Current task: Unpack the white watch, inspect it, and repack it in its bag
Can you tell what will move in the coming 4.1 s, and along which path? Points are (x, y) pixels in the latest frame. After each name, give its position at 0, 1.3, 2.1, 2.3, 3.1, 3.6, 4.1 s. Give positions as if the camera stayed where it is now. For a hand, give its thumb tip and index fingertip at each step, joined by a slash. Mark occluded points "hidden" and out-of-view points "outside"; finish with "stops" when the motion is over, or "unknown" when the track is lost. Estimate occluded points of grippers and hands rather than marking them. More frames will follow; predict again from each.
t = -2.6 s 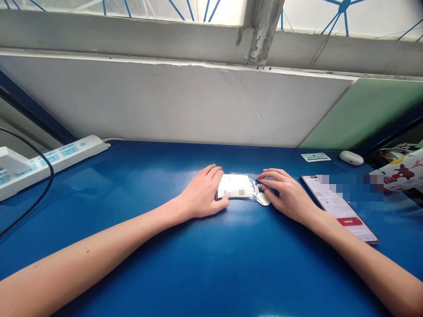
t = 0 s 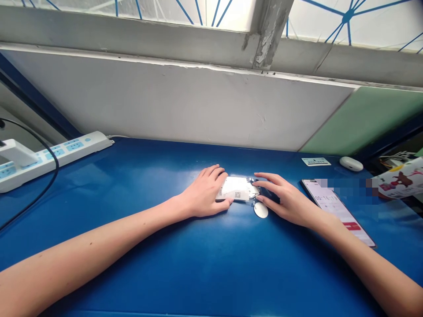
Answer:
white wristwatch: hidden (255, 187) (254, 186) (259, 185) (265, 172) (261, 171) (248, 166)
left hand: (231, 201)/(229, 178) (230, 200)/(230, 179) (230, 200)/(231, 179) (230, 200)/(230, 179) (231, 201)/(229, 180) (234, 193)/(235, 158) (237, 181)/(246, 178)
right hand: (260, 198)/(252, 186) (263, 195)/(262, 187) (256, 195)/(250, 185) (263, 190)/(255, 183) (272, 178)/(264, 166) (268, 177)/(260, 164) (244, 165)/(248, 165)

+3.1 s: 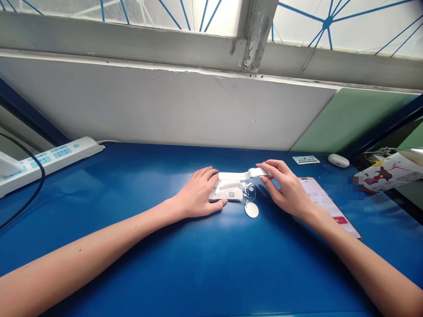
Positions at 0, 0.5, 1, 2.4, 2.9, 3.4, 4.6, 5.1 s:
white wristwatch: (256, 173) (252, 172) (239, 167) (229, 163) (228, 158) (232, 154) stops
clear plastic bag with white card and round tag: (229, 189) (242, 186) stops
left hand: (225, 202)/(223, 182) (227, 194)/(226, 160) (229, 183)/(237, 179) (240, 179)/(251, 191) (235, 174)/(245, 185) (239, 174)/(248, 186) (235, 174)/(245, 182) (235, 173)/(241, 180)
right hand: (263, 178)/(256, 167) (259, 177)/(251, 165) (233, 167)/(238, 166) (231, 142)/(213, 152) (230, 143)/(213, 147) (235, 140)/(217, 144) (240, 136)/(218, 143) (234, 138)/(223, 145)

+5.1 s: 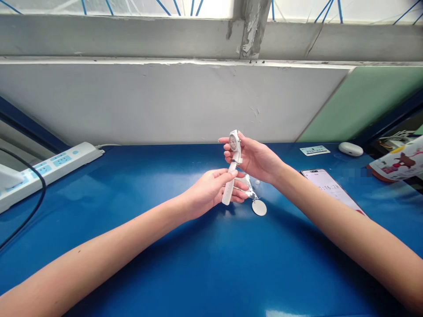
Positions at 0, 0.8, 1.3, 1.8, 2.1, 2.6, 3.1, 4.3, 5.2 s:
white wristwatch: (235, 150) (237, 156) (236, 155) (234, 154) (235, 153) (246, 146) (252, 134) (232, 155) (232, 160)
left hand: (239, 170)/(247, 177) (244, 176)/(258, 185) (241, 177)/(257, 184) (237, 173)/(254, 184) (239, 173)/(253, 184) (217, 154)/(247, 181) (214, 154)/(232, 166) (240, 170)/(247, 178) (236, 174)/(248, 184)
right hand: (236, 133)/(225, 141) (230, 144)/(217, 140) (239, 130)/(216, 143) (244, 126)/(219, 144) (241, 133)/(217, 143) (249, 118)/(245, 125) (261, 111)/(256, 120) (229, 139)/(224, 144) (242, 124)/(217, 144)

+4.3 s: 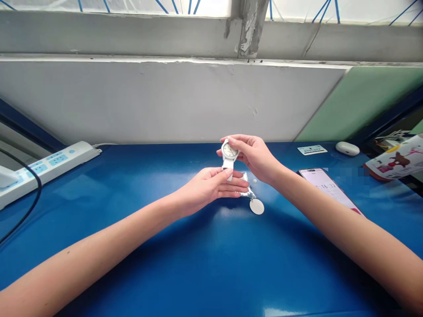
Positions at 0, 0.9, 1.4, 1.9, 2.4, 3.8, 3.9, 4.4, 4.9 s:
white wristwatch: (229, 154) (229, 159) (225, 151) (242, 179) (253, 173) (249, 182) (246, 182) hidden hidden
left hand: (238, 169)/(245, 177) (234, 173)/(246, 183) (226, 163)/(229, 169) (230, 183)/(240, 173) (236, 199)/(233, 177) (235, 195)/(231, 174) (236, 195)/(231, 175) (234, 195)/(230, 174) (231, 198)/(229, 174)
right hand: (227, 138)/(222, 143) (240, 124)/(215, 144) (230, 134)/(220, 140) (248, 176)/(246, 174) (261, 169)/(259, 167) (261, 179)/(257, 180) (257, 183)/(252, 180) (251, 198)/(242, 172) (262, 179)/(257, 177)

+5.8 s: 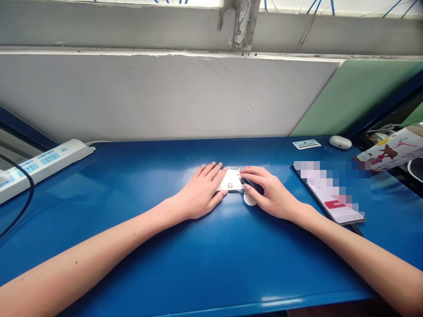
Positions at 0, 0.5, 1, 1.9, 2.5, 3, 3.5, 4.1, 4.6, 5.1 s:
white wristwatch: hidden hidden hidden hidden hidden hidden (236, 169) (233, 181) stops
clear plastic bag with white card and round tag: (230, 180) (229, 181) (229, 181) (229, 182) (229, 180) (233, 180) (235, 174) (234, 188) stops
left hand: (227, 192)/(228, 171) (226, 192)/(228, 171) (226, 192)/(228, 171) (227, 191)/(229, 172) (228, 192)/(229, 171) (228, 191)/(235, 172) (221, 183)/(224, 161) (232, 208)/(231, 170) (235, 207)/(222, 169) (227, 213)/(224, 169)
right hand: (246, 186)/(236, 178) (244, 190)/(233, 180) (242, 192)/(233, 185) (239, 191)/(229, 188) (247, 179)/(237, 175) (249, 177)/(239, 169) (245, 154)/(244, 160) (237, 168)/(232, 166) (238, 204)/(232, 167) (241, 206)/(235, 166)

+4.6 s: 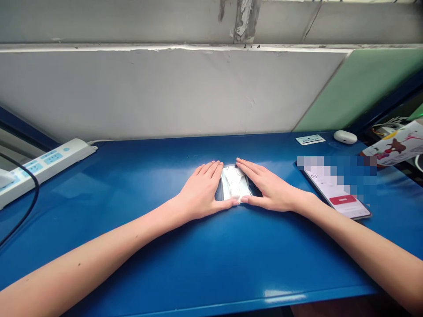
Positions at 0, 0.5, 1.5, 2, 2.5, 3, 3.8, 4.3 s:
clear plastic bag with white card and round tag: (235, 184) (235, 184) (235, 184) (235, 183) (233, 179) (233, 177) (233, 177) (233, 173)
left hand: (239, 203)/(225, 165) (231, 209)/(227, 166) unknown
right hand: (242, 200)/(236, 164) (245, 202)/(238, 162) (245, 201)/(240, 162) (245, 193)/(241, 164) (251, 177)/(249, 170) (251, 194)/(243, 164) (252, 193)/(243, 163) (254, 176)/(244, 171)

